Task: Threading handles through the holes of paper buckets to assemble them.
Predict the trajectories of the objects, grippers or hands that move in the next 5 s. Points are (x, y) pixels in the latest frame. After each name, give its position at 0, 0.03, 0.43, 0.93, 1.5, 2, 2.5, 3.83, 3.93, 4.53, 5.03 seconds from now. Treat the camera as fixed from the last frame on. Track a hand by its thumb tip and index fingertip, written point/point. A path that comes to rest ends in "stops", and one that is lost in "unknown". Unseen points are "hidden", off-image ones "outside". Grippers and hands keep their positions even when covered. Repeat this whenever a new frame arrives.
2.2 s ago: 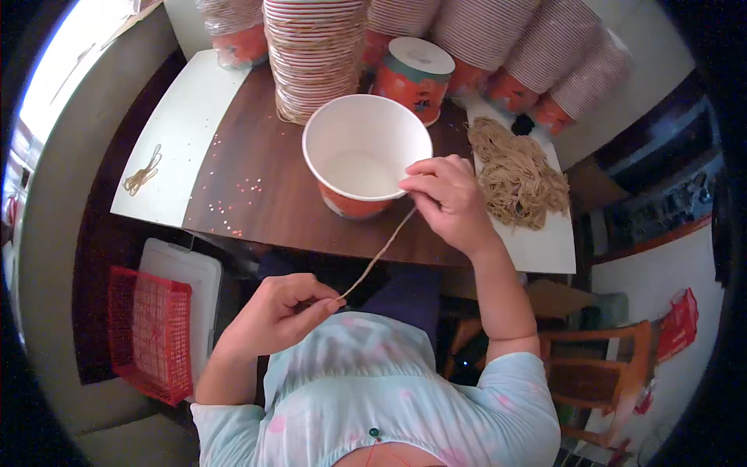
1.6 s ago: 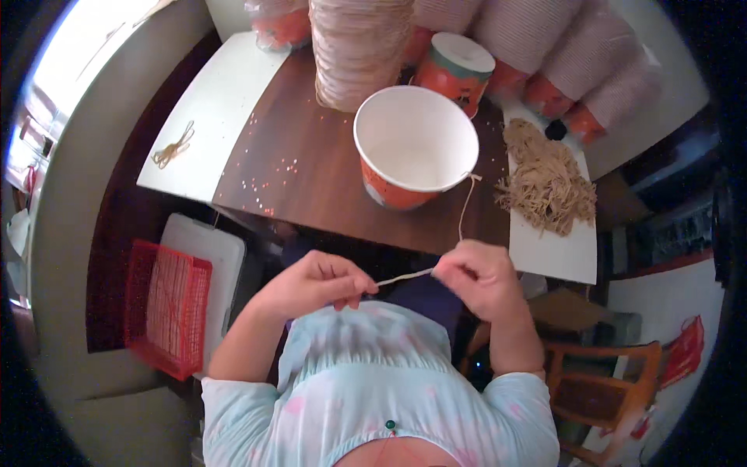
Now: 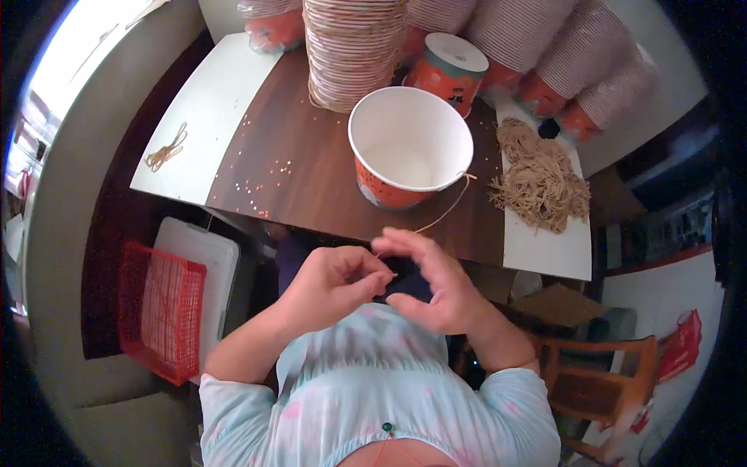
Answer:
orange paper bucket with white interior: (409, 149) (409, 149) (409, 149) (409, 149) (392, 158) (404, 171) (406, 176) (401, 187) (400, 184) (397, 184) (416, 177)
tan twine handle: (418, 231) (417, 229) (453, 236) (473, 183) (430, 217) (429, 240) (436, 244) (441, 254) (441, 252) (444, 243) (468, 135)
left hand: (383, 277)/(386, 277) (385, 279)/(387, 278) (381, 271)/(381, 276) (402, 227)/(408, 214) (358, 114)/(363, 108) (374, 120)/(381, 113) (388, 114)/(386, 119) (392, 137)/(376, 132) (391, 137)/(374, 127) (387, 152)/(359, 110) (366, 138)/(362, 135)
right hand: (393, 294)/(390, 238) (387, 300)/(384, 242) (400, 281)/(400, 266) (434, 225)/(440, 213) (447, 133)/(450, 131) (462, 138)/(466, 137) (465, 141)/(468, 140) (461, 154)/(464, 153) unknown

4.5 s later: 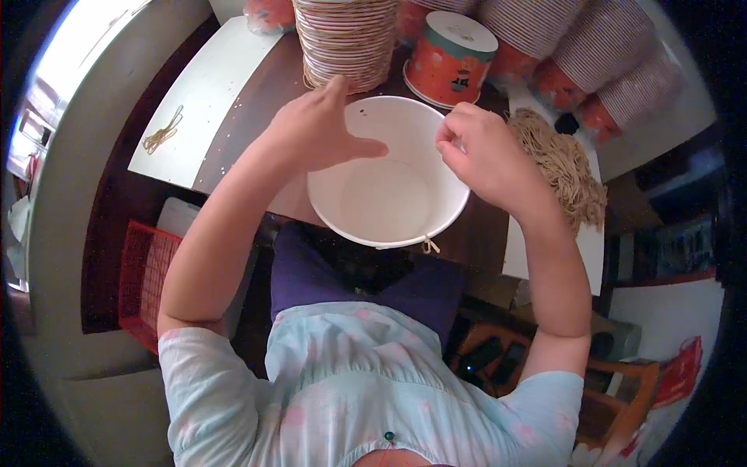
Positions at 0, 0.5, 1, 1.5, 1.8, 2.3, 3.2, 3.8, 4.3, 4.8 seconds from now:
orange paper bucket with white interior: (389, 174) (408, 167) (409, 173) (410, 172) (411, 174) (416, 178) (379, 160) (397, 177) (387, 168) (386, 173)
tan twine handle: (431, 244) (459, 119) (474, 138) (485, 153) (478, 152) (371, 152) (370, 185) (459, 116) (339, 174) (344, 178)
left hand: (372, 138)/(345, 92) (346, 122)/(345, 119) (341, 116)/(352, 121) (350, 122)/(363, 119) (351, 128)/(365, 124) (348, 154)/(348, 162) (336, 171)/(348, 168) (348, 196)/(358, 189) (340, 191)/(343, 188) (342, 197)/(346, 189)
right hand: (445, 141)/(448, 139) (437, 120)/(439, 116) (378, 125)/(385, 129) (374, 121)/(379, 128) (373, 127)/(374, 136) (373, 170)/(390, 141) (400, 187)/(409, 174) (339, 183)/(356, 168) (376, 194)/(368, 173) (366, 189)/(368, 180)

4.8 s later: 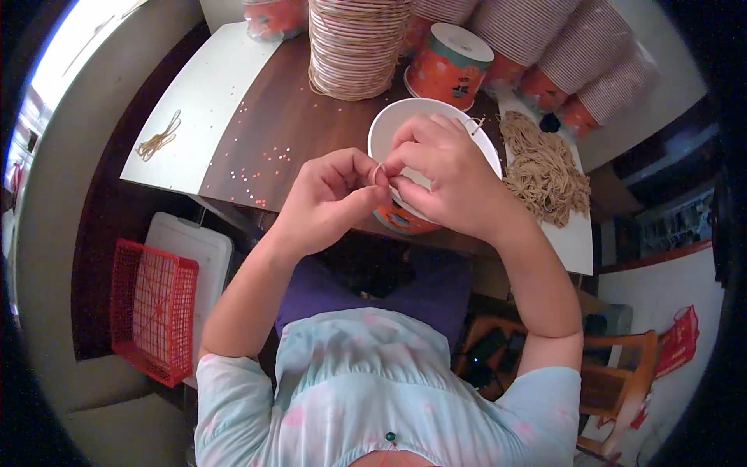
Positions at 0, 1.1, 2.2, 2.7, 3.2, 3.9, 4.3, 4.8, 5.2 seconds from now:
orange paper bucket with white interior: (423, 167) (374, 134) (333, 133) (334, 131) (329, 133) (325, 130) (341, 127) (355, 132) (368, 136)
tan twine handle: (381, 173) (375, 183) (333, 173) (335, 165) (341, 181) (314, 166) (322, 167) (342, 156) (344, 134)
left hand: (381, 191)/(383, 183) (370, 195)/(365, 192) (347, 193)/(341, 189) (344, 194)/(344, 192) (343, 199)/(339, 189) (323, 193)/(326, 187) (327, 187)/(328, 180) (329, 181)/(333, 171) (337, 181)/(338, 170)
right hand: (401, 183)/(403, 175) (389, 195)/(395, 187) (367, 184)/(357, 183) (368, 188)/(353, 187) (370, 182)/(355, 186) (357, 183)/(346, 181) (352, 184)/(357, 185) (376, 184)/(365, 184) (376, 195)/(387, 174)

